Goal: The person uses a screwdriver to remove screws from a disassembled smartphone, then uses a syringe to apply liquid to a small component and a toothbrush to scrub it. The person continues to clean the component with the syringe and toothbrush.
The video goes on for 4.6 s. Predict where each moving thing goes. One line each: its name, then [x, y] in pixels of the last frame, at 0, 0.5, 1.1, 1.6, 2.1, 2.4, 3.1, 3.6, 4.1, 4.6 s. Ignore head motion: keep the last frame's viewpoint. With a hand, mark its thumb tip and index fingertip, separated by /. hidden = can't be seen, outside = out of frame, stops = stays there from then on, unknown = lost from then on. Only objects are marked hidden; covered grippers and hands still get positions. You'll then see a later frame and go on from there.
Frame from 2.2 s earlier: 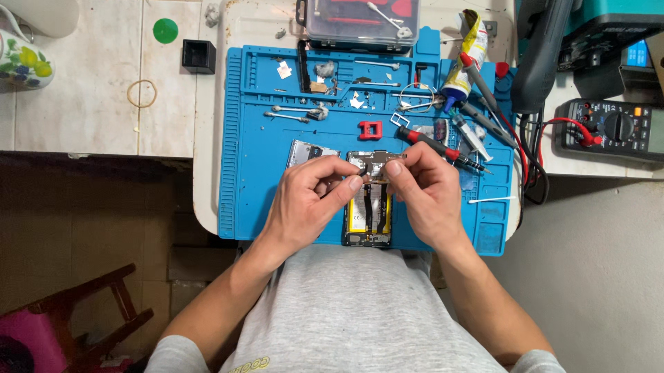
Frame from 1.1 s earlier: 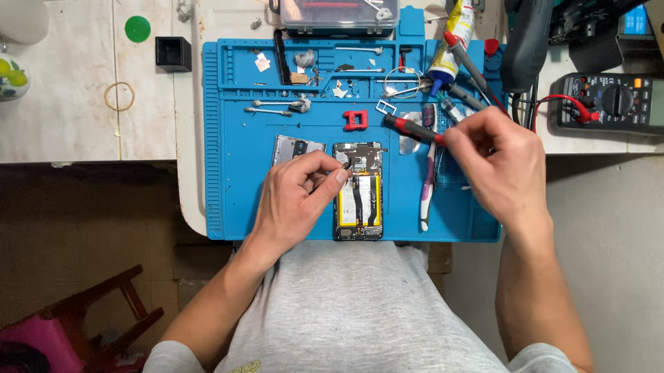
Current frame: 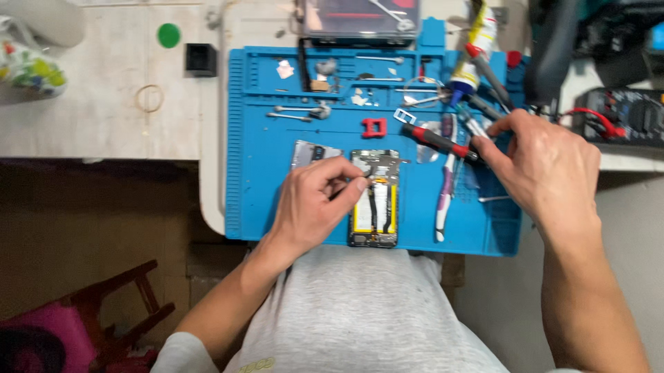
small metal bracket with black flex cable: [380, 166] [374, 163] [366, 164] [356, 158] [360, 156] stops
clear syringe with green needle: [476, 130] [514, 143] [503, 151] [438, 151] [417, 170] [408, 171] [408, 165] [430, 161] [428, 161] [409, 171]
left hand: [362, 179]/[358, 186] [357, 177]/[353, 187] [347, 177]/[343, 187] [338, 177]/[335, 186] [343, 179]/[342, 180] [344, 181]/[344, 181] [340, 182]/[349, 180] [344, 178]/[343, 181] [345, 179]/[346, 181] [341, 180]/[350, 178]
right hand: [478, 137]/[499, 137] [514, 151]/[533, 143] [512, 140]/[529, 134] [476, 138]/[493, 128] [460, 148]/[482, 147] [446, 148]/[470, 148] [440, 138]/[460, 145] [455, 136]/[480, 139] [451, 137]/[478, 140] [436, 143]/[459, 150]

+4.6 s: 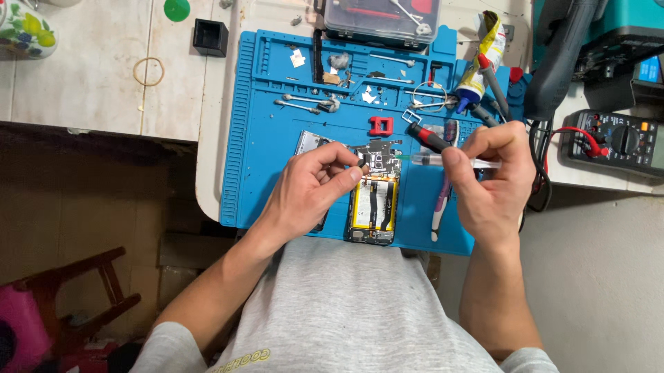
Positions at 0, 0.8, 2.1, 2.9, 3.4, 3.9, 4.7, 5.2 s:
clear syringe with green needle: [453, 162] [454, 164] [474, 157] [465, 163] [461, 166] [483, 159] [482, 162] [470, 163]
right hand: [451, 144]/[471, 153] [446, 150]/[467, 157] [470, 143]/[493, 151] [464, 147]/[488, 154] [453, 151]/[481, 157] [478, 140]/[509, 155] [477, 140]/[507, 153] [468, 147]/[498, 156]

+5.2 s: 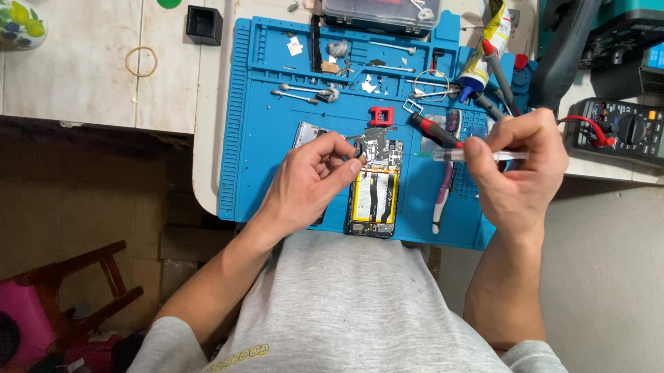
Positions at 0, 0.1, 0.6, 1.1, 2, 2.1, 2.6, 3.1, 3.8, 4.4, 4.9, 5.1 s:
clear syringe with green needle: [475, 154] [480, 150] [476, 153] [476, 151] [481, 146] [482, 148] [468, 136] [496, 161] stops
purple and white toothbrush: [447, 174] [447, 174] [447, 174] [447, 174] [447, 174] [447, 174] [447, 174] [447, 174] [472, 160] [521, 176] [567, 120] [557, 113]
red and black screwdriver: [440, 135] [440, 135] [440, 135] [440, 135] [440, 135] [440, 135] [440, 135] [440, 135] [465, 131] [476, 142] [490, 132] [490, 132]
right hand: [472, 137]/[503, 147] [474, 131]/[504, 143] [471, 134]/[500, 146] [468, 136]/[499, 144] [474, 131]/[503, 143] [478, 127]/[507, 140] [460, 132]/[486, 142] [452, 190]/[453, 177] [496, 197]/[509, 213] [541, 190]/[562, 220] [625, 154]/[619, 161] [612, 147]/[611, 151]

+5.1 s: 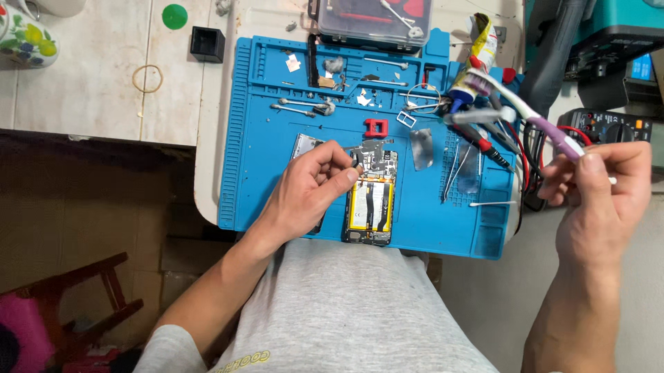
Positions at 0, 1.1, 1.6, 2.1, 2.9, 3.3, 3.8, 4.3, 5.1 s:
small metal bracket with black flex cable: [369, 151] [370, 150] [371, 150] [368, 152] [360, 142] [362, 139] [359, 141] [362, 148] [364, 147]
purple and white toothbrush: [539, 122] [411, 177] [401, 185] [416, 167] [425, 169] [408, 186] [410, 176] [406, 165] [419, 164]
left hand: [357, 171]/[349, 179] [355, 174]/[356, 177] [357, 172]/[359, 175] [353, 171]/[357, 171] [349, 165]/[351, 167] [350, 165]/[353, 165] [351, 166]/[354, 167] stops
right hand: [596, 155]/[597, 158] [426, 191]/[430, 194] [414, 198]/[426, 193] [428, 184]/[438, 179] [433, 188]/[443, 181] [420, 200]/[429, 196] [424, 189]/[434, 186] [413, 183]/[424, 180] [426, 188]/[434, 184]

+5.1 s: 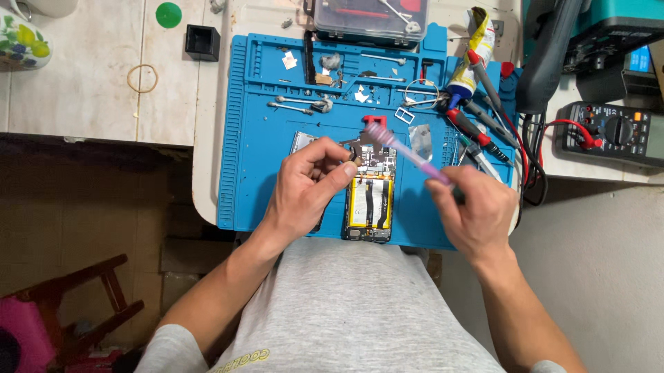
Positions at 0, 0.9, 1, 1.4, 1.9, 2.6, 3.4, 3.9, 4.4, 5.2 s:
small metal bracket with black flex cable: [362, 145] [354, 135] [351, 134] [352, 131] [348, 128] [354, 128] [357, 134] [355, 135] [360, 136] [364, 131]
purple and white toothbrush: [418, 162] [420, 160] [411, 167] [405, 181] [408, 163] [400, 174] [400, 173] [417, 158] [471, 137] [423, 155]
left hand: [353, 166]/[356, 167] [343, 161]/[348, 160] [343, 159]/[348, 159] [344, 158]/[348, 157] [343, 157]/[346, 156] [348, 160]/[351, 162] [347, 162]/[352, 162] [345, 161]/[348, 162] [353, 163]/[357, 162] [365, 161]/[362, 165]
right hand: [426, 185]/[433, 182] [426, 185]/[431, 183] [423, 186]/[433, 183] [409, 198]/[420, 194] [418, 181]/[427, 181] [411, 182]/[422, 181] [413, 179]/[421, 179] [425, 176]/[434, 176] [426, 171]/[430, 174] [350, 177]/[386, 188]

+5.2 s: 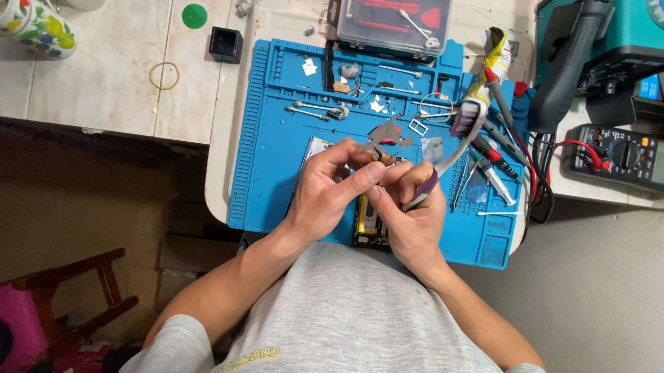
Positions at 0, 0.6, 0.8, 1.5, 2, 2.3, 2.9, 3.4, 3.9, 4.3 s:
small metal bracket with black flex cable: [384, 138] [390, 140] [396, 139] [395, 140] [386, 138] [394, 139] [394, 143] [398, 159] stops
clear syringe with green needle: [495, 181] [495, 181] [495, 181] [495, 181] [495, 181] [495, 176] [496, 170] [527, 178] [483, 181] [479, 179]
purple and white toothbrush: [446, 164] [454, 158] [457, 154] [448, 153] [529, 133] [477, 156] [461, 158] stops
left hand: [383, 167]/[380, 171] [385, 173]/[386, 175] [381, 171]/[397, 171] [383, 173]/[381, 177] [375, 169]/[372, 175] [380, 173]/[377, 174] [378, 177]/[378, 175] [382, 185]/[382, 181] stops
right hand: [366, 182]/[401, 195] [366, 191]/[404, 199] [374, 196]/[411, 199] [376, 188]/[409, 196] [520, 164]/[487, 172] [468, 177]/[480, 176] [486, 178]/[499, 172] [491, 174]/[492, 158] [476, 176]/[488, 176] [469, 174]/[487, 171]

